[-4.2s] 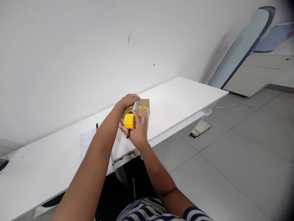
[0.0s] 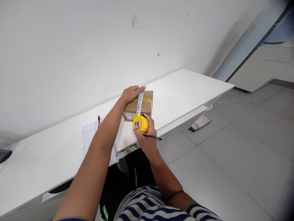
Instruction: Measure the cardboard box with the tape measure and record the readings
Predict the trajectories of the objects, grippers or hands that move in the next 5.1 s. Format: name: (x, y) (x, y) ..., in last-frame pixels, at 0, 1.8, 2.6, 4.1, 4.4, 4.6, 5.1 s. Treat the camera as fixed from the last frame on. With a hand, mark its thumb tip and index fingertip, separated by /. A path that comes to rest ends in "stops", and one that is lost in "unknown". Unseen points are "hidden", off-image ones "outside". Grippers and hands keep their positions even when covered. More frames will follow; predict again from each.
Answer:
yellow tape measure: (141, 124) (140, 103) (142, 103) (155, 116) (153, 110) (147, 108) (124, 159)
right hand: (136, 126)/(143, 115) (146, 107)/(133, 104) (146, 109)/(132, 100) (156, 128)/(145, 113) unknown

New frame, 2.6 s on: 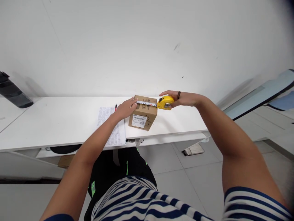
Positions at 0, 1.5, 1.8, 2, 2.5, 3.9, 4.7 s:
yellow tape measure: (166, 103) (174, 116) (172, 112) (170, 108) (145, 134) (104, 101) (106, 103)
red and black pen: (116, 108) (116, 108) (116, 108) (116, 108) (116, 108) (116, 114) (123, 113)
left hand: (137, 104)/(139, 100) (136, 104)/(139, 101) (137, 103)/(140, 101) (139, 106)/(139, 105) (121, 136)/(118, 133) (106, 101)/(100, 99) (110, 104)/(106, 100)
right hand: (169, 108)/(159, 98) (175, 123)/(166, 111) unknown

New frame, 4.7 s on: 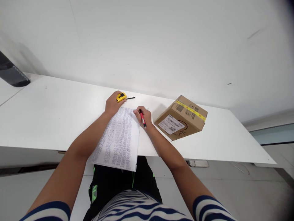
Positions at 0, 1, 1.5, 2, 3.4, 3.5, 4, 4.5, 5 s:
yellow tape measure: (121, 98) (127, 103) (127, 103) (127, 103) (126, 101) (125, 97) (115, 90) (246, 171) (222, 197)
red and black pen: (142, 118) (145, 112) (146, 112) (147, 112) (147, 114) (145, 115) (126, 118) (139, 119) (139, 119)
left hand: (125, 101)/(121, 94) (127, 106)/(129, 100) (127, 106)/(130, 100) (127, 106)/(130, 100) (128, 103)/(129, 97) (127, 100)/(126, 93) (118, 90)/(114, 81) (254, 171)/(248, 139) (208, 163)/(182, 155)
right hand: (137, 110)/(136, 110) (137, 108)/(138, 114) (137, 108)/(139, 114) (138, 109)/(140, 114) (138, 106)/(138, 112) (137, 107)/(135, 111) (132, 112)/(133, 101) (203, 168)/outside (214, 194)/(267, 216)

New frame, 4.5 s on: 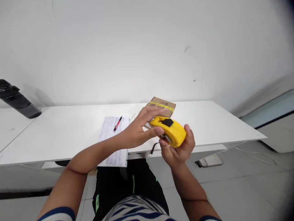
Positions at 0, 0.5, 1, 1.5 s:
yellow tape measure: (168, 130) (177, 159) (216, 115) (188, 109)
left hand: (160, 126)/(166, 112) (160, 136)/(151, 138) (152, 96)/(147, 100) (163, 101)/(154, 105)
right hand: (157, 140)/(187, 126) (180, 164)/(194, 159) (225, 120)/(234, 110) (189, 112)/(196, 105)

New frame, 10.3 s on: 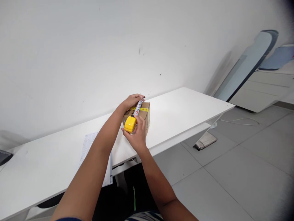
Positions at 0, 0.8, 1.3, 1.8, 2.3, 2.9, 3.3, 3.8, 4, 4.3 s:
yellow tape measure: (130, 124) (131, 124) (130, 125) (131, 125) (135, 127) (133, 134) (146, 131) (155, 133) (147, 142) (132, 151)
cardboard box: (140, 115) (140, 115) (140, 115) (140, 115) (140, 115) (137, 116) (119, 117) (128, 127) (125, 131) (125, 131)
left hand: (146, 98)/(144, 100) (146, 97)/(144, 99) (146, 98)/(143, 100) (145, 96)/(144, 99) (140, 103)/(139, 100) (132, 118)/(132, 110) (115, 125)/(109, 119) (120, 140)/(111, 127) (113, 137)/(114, 136) (125, 143)/(122, 151)
right hand: (124, 129)/(133, 115) (124, 129)/(133, 115) (124, 130)/(133, 115) (124, 130)/(133, 116) (128, 132)/(138, 118) (126, 137)/(136, 128) (139, 131)/(149, 128) (150, 132)/(160, 131) (155, 145)/(155, 137) (136, 158)/(143, 141)

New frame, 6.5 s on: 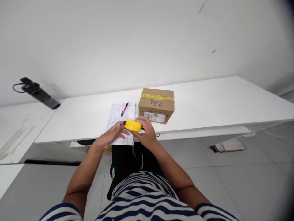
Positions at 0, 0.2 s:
yellow tape measure: (133, 126) (110, 120)
left hand: (121, 122)/(128, 125) (109, 115)/(114, 115)
right hand: (131, 130)/(133, 121) (113, 128)/(110, 117)

